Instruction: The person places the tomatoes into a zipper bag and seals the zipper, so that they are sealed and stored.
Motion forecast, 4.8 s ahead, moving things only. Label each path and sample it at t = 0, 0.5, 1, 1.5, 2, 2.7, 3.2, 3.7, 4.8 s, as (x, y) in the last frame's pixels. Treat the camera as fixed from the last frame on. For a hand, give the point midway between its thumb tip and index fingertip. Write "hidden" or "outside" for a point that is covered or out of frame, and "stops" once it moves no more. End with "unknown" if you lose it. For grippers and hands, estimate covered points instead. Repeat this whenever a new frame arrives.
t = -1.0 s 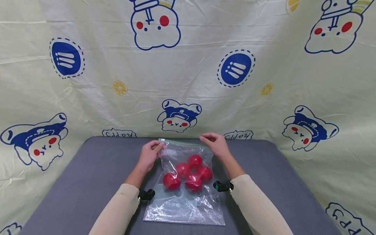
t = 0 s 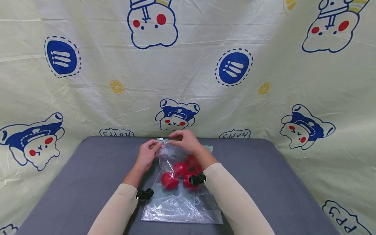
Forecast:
right hand: (176, 140) (170, 139) (167, 141) (168, 142) (170, 142) (173, 143) (177, 144) (181, 145) (192, 145)

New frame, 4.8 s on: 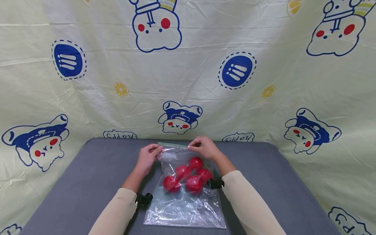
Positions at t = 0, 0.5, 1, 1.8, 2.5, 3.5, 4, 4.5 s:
right hand: (195, 148) (198, 148) (203, 149) (208, 149) (212, 148) (216, 146) (219, 147) unknown

